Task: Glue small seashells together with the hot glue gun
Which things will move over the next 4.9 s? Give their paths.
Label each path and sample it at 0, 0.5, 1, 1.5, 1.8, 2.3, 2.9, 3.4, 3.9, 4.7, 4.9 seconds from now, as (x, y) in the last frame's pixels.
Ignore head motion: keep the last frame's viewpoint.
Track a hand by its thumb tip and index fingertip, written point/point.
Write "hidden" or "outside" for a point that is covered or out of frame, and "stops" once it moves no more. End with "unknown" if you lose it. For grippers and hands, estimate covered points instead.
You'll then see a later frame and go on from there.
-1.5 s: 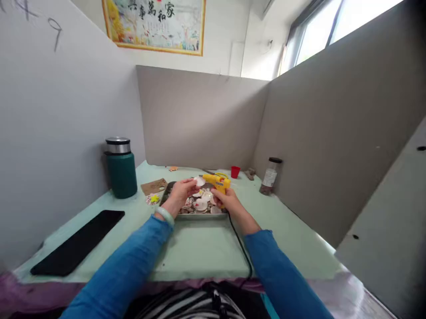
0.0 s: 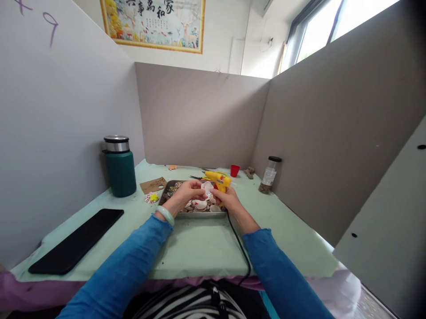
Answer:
white round seashell: (207, 187) (208, 187) (201, 182) (196, 178) stops
left hand: (207, 191)/(204, 189) (209, 191)/(204, 188) (202, 183)/(201, 184) (196, 178)/(195, 180) stops

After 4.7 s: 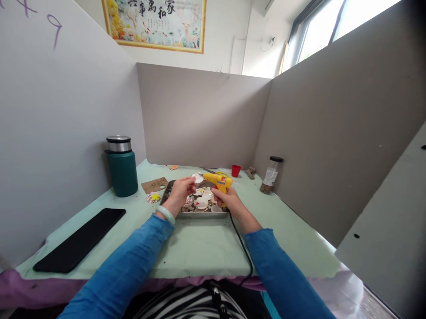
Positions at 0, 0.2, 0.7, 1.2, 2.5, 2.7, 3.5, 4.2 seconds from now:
white round seashell: (198, 178) (198, 177) (200, 179) (205, 187) (203, 183) (200, 181) stops
left hand: (198, 178)/(196, 181) (198, 178)/(196, 180) (201, 180)/(200, 182) (208, 190)/(204, 191) (204, 185)/(203, 187) (201, 183)/(201, 184) (199, 180)/(199, 183) (200, 181)/(198, 182)

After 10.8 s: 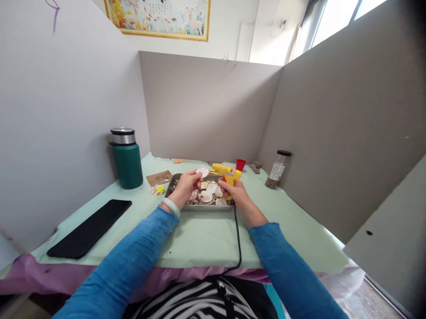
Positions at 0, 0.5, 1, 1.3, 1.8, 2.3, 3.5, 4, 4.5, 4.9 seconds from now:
white round seashell: (203, 172) (206, 172) (199, 168) (205, 172) (204, 174) (211, 177) (215, 181) stops
left hand: (203, 174)/(202, 175) (206, 173)/(205, 176) (199, 170)/(198, 170) (204, 172)/(203, 175) (204, 172)/(202, 177) (212, 181)/(210, 183) (192, 189)/(193, 190) (198, 199)/(200, 198) (208, 200)/(207, 195) (198, 187)/(192, 189)

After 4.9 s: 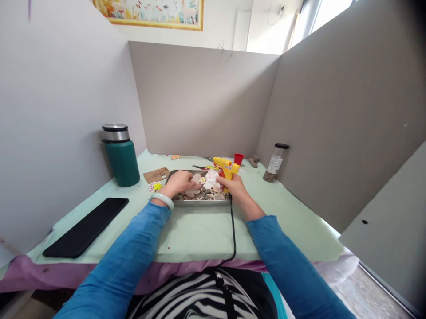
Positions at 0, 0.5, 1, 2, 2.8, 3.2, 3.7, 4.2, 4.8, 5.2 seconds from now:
small pinkish seashell: hidden hidden hidden (194, 171) (205, 174) (206, 174) (207, 176) stops
left hand: (196, 182)/(190, 185) (202, 187)/(201, 188) (199, 180)/(195, 182) (193, 171)/(197, 173) (210, 172)/(205, 174) (211, 172)/(205, 174) (213, 173)/(212, 177) (214, 174)/(212, 178) (215, 175)/(213, 176) (215, 176)/(212, 180)

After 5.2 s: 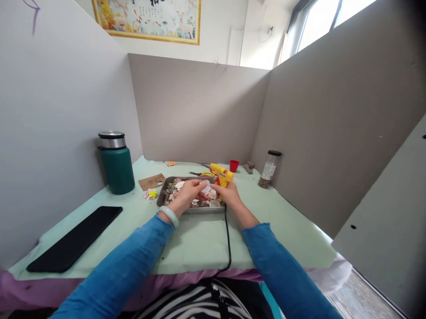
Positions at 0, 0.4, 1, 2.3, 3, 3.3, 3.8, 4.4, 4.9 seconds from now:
yellow hot glue gun: (222, 175) (223, 175) (222, 174) (221, 158) (218, 161) (213, 171) (217, 169) (212, 174) (213, 174)
white round seashell: (206, 188) (206, 187) (206, 187) (201, 181) (199, 182) (198, 181) (194, 179) (189, 176) (189, 175)
left hand: (210, 183)/(207, 187) (209, 183)/(208, 187) (208, 183)/(209, 185) (202, 177)/(200, 180) (201, 177)/(198, 179) (200, 176)/(197, 179) (195, 177)/(194, 178) (190, 173)/(190, 175) (190, 174)/(190, 175)
right hand: (212, 184)/(214, 180) (212, 185)/(214, 181) (211, 185)/(213, 181) (214, 168)/(216, 166) (212, 173)/(214, 171) (207, 181)/(210, 179) (210, 178)/(212, 178) (207, 179)/(210, 181) (209, 178)/(210, 181)

